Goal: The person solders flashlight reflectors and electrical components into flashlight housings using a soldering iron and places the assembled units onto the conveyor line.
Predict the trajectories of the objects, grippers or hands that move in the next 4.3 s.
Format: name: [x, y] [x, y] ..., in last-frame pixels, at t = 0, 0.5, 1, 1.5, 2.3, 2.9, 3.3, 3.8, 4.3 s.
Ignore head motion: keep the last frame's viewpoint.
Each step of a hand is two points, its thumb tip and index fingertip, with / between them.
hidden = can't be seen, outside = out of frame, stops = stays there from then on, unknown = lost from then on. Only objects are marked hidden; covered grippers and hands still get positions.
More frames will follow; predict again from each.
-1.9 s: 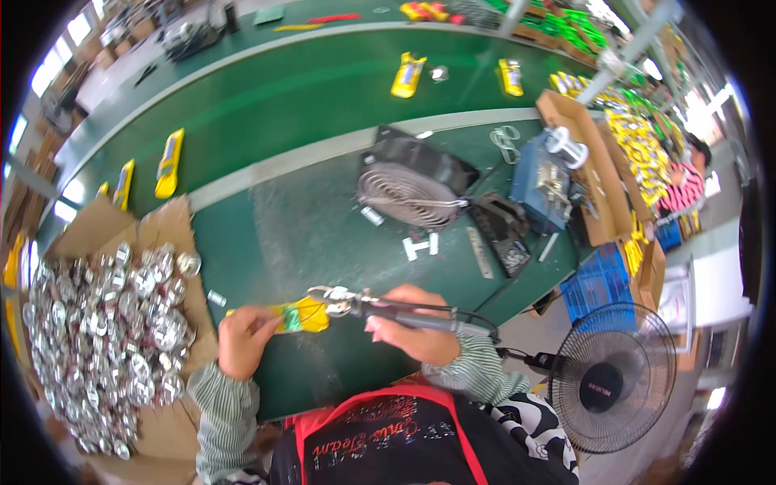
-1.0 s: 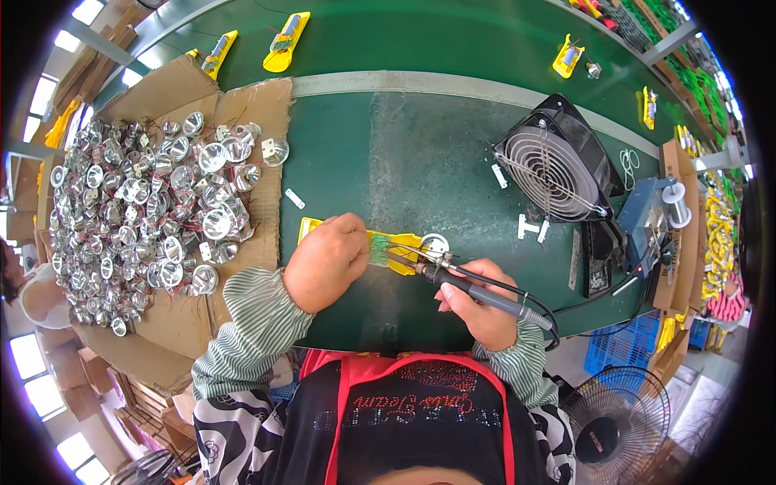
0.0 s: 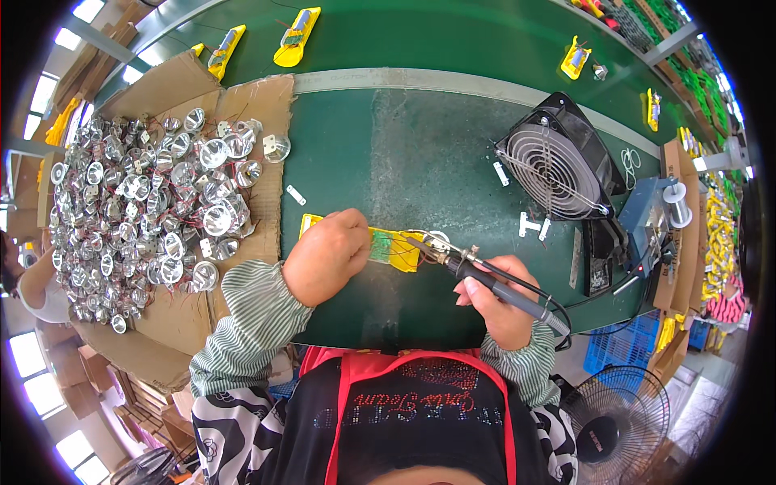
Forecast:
soldering iron: [487, 280] [494, 282] [504, 280] [520, 258] [512, 255] [519, 273] [510, 284] [494, 296] [470, 296]
yellow flashlight housing: [363, 242] [364, 243] [358, 242] [437, 37] [495, 29] stops
yellow flashlight housing: [297, 36] [297, 36] [297, 36] [297, 36] [318, 33] [396, 229] [389, 238] stops
silver reflector with wires: hidden hidden hidden hidden hidden hidden [241, 202] [291, 254] [329, 267]
left hand: [364, 253]/[362, 250] [363, 252]/[361, 249] [327, 251]/[336, 216] [426, 66]/[399, 59] [322, 51]/[306, 16] [380, 266]/[387, 216] [252, 240]/[254, 219] [292, 223]/[290, 218] [351, 266]/[346, 261]
right hand: [468, 285]/[473, 270] [474, 283]/[480, 270] [486, 281]/[491, 267] [505, 259]/[512, 248] [493, 253]/[498, 246] [508, 277]/[515, 266] [496, 288]/[503, 274] [477, 296]/[484, 282] [452, 299]/[455, 284]

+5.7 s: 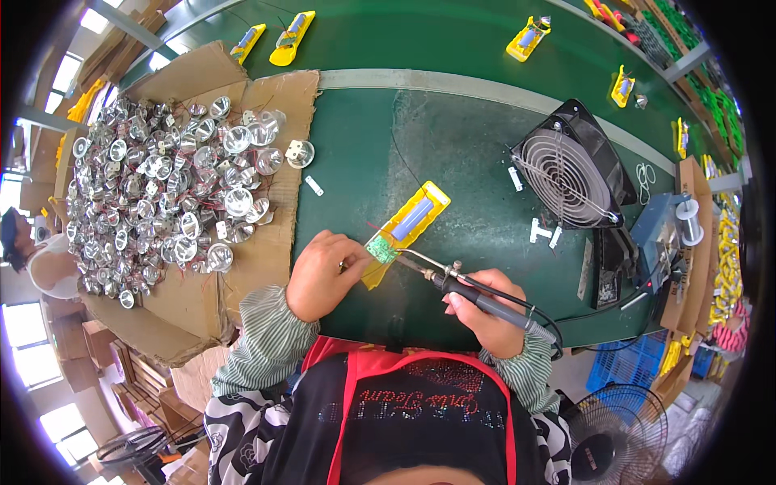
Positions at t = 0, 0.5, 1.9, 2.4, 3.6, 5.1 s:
soldering iron: [473, 295] [469, 292] [500, 283] [528, 278] [514, 288] [481, 287]
yellow flashlight housing: [404, 232] [404, 232] [404, 232] [402, 234] [406, 240] [386, 239]
silver reflector with wires: [343, 263] hidden hidden [328, 277] [457, 253] [456, 254]
left hand: [364, 263]/[361, 259] [366, 257]/[361, 253] [340, 260]/[340, 257] [375, 212]/[410, 213] [374, 250]/[376, 243] [386, 249]/[382, 245]
right hand: [455, 301]/[462, 285] [446, 293]/[450, 280] [472, 274]/[477, 266] [511, 273]/[513, 261] [491, 285]/[500, 269] [459, 288]/[465, 277]

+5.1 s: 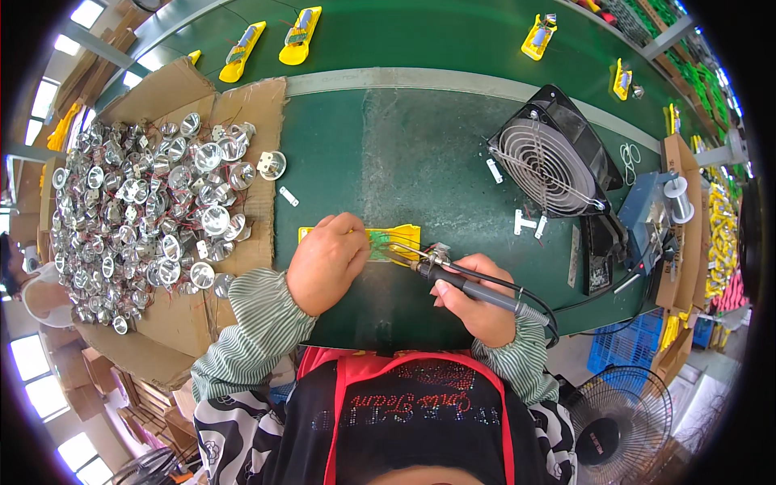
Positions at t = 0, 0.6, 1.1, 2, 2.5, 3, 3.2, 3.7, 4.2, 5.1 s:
soldering iron: [464, 285] [495, 286] [489, 285] [500, 267] [511, 252] [512, 259] [524, 263] [522, 283] [518, 286] hidden
yellow flashlight housing: [361, 245] [404, 240] [407, 265] [466, 38] [517, 38] stops
yellow flashlight housing: [299, 35] [299, 35] [299, 35] [299, 35] [299, 35] [340, 25] [380, 86] [377, 237] [385, 228] [385, 228]
silver reflector with wires: [436, 253] hidden hidden [510, 38] [546, 27] stops
silver reflector with wires: hidden hidden hidden hidden hidden hidden hidden [194, 282] [194, 282] [292, 290]
left hand: [365, 254]/[361, 250] [357, 245]/[350, 242] [337, 244]/[331, 240] [406, 65]/[383, 55] [412, 22]/outside [339, 55]/[318, 18] [362, 136]/[359, 74] [351, 276]/[343, 232] [217, 298]/[202, 286] [259, 294]/[279, 275]
right hand: [442, 287]/[448, 275] [460, 280]/[465, 265] [461, 281]/[460, 273] [485, 263]/[484, 257] [489, 252]/[496, 241] [493, 258]/[499, 247] [507, 266]/[514, 253] [508, 282]/[515, 267] [496, 282]/[504, 267] unknown

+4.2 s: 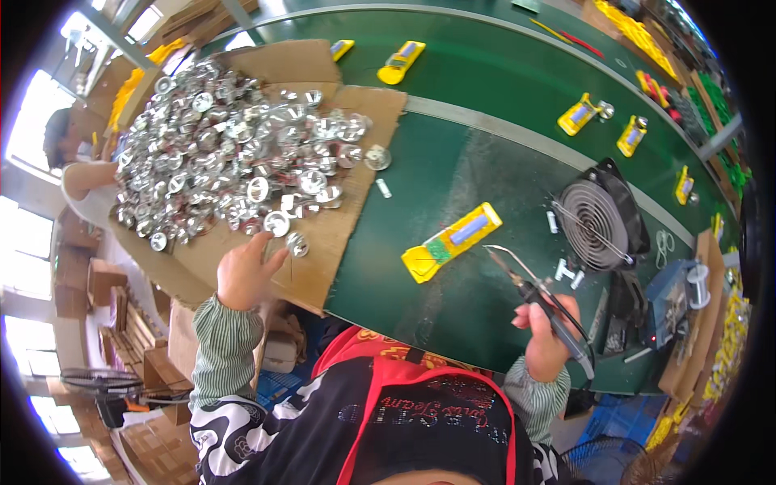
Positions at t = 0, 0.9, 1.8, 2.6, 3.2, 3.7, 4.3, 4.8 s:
soldering iron: [549, 315] hidden [538, 310] [502, 301] [495, 300] [498, 301] [493, 300] [504, 303]
silver reflector with wires: [276, 224] [356, 266] [376, 229] [402, 268] hidden hidden hidden hidden
left hand: [276, 256]/[263, 241] [314, 269]/[340, 258] [388, 230]/[393, 224] [408, 258]/[403, 255] stops

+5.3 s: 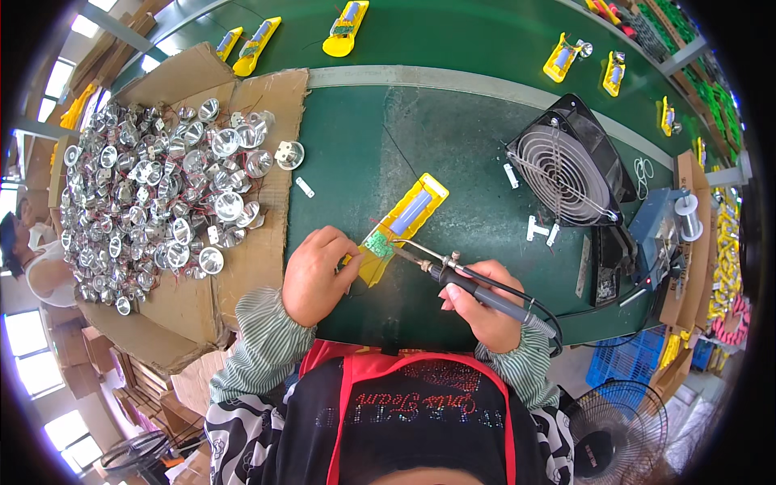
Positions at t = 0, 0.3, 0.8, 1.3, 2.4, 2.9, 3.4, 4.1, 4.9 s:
soldering iron: [473, 287] [473, 288] [468, 289] [471, 287] [517, 274] [529, 268] [516, 250] [529, 278] [501, 290]
yellow flashlight housing: [400, 226] [400, 226] [400, 226] [400, 226] [424, 202] [456, 87] [536, 24] stops
yellow flashlight housing: [346, 28] [346, 28] [346, 28] [346, 28] [346, 28] [346, 28] [346, 28] [407, 66] [382, 203]
silver reflector with wires: [344, 284] hidden hidden hidden [406, 277] [429, 123] [536, 51] stops
left hand: [354, 260]/[349, 256] [349, 262]/[347, 255] [363, 258]/[361, 253] [364, 259]/[361, 255] [350, 240]/[351, 210] [380, 104]/[382, 99] [434, 23]/[439, 6] [361, 102]/[372, 66] [342, 283]/[348, 250]
right hand: [451, 290]/[455, 277] [452, 291]/[456, 277] [445, 291]/[449, 277] [448, 290]/[452, 276] [493, 268]/[495, 255] [510, 262]/[511, 250] [502, 241]/[502, 238] [509, 269]/[507, 263] [481, 289]/[483, 277]

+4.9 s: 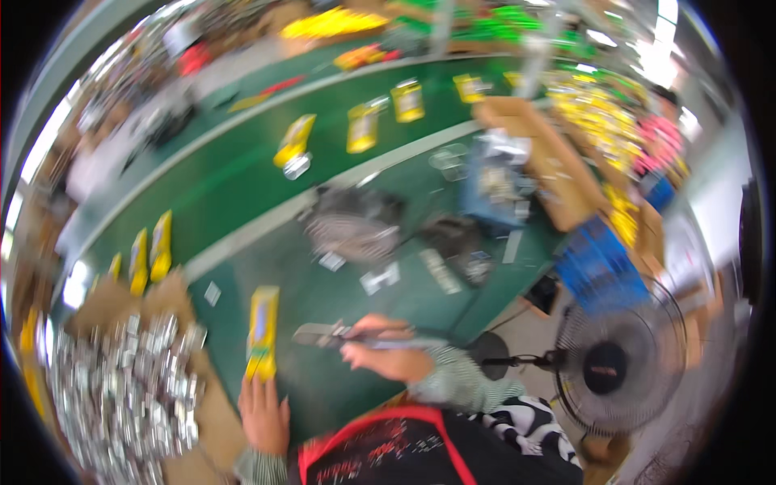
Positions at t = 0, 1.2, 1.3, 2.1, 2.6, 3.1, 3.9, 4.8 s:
soldering iron: [367, 342] [361, 330] [362, 330] [332, 344] [328, 344] [332, 341] [339, 338] [328, 340]
silver reflector with wires: hidden [170, 351] [171, 352] [225, 368] [263, 375] [260, 374] [254, 386] [256, 377]
left hand: [282, 404]/[268, 379] [156, 349]/[155, 343] [158, 349]/[156, 343] [265, 367]/[263, 368] [268, 369]/[264, 368] [267, 368]/[264, 367] [247, 376]/[234, 366] [263, 368]/[257, 368]
right hand: [349, 351]/[349, 342] [350, 337]/[352, 326] [350, 338]/[352, 326] [319, 356]/[318, 345] [315, 356]/[315, 345] [317, 353]/[317, 342] [325, 350]/[325, 339] [311, 352]/[312, 341]

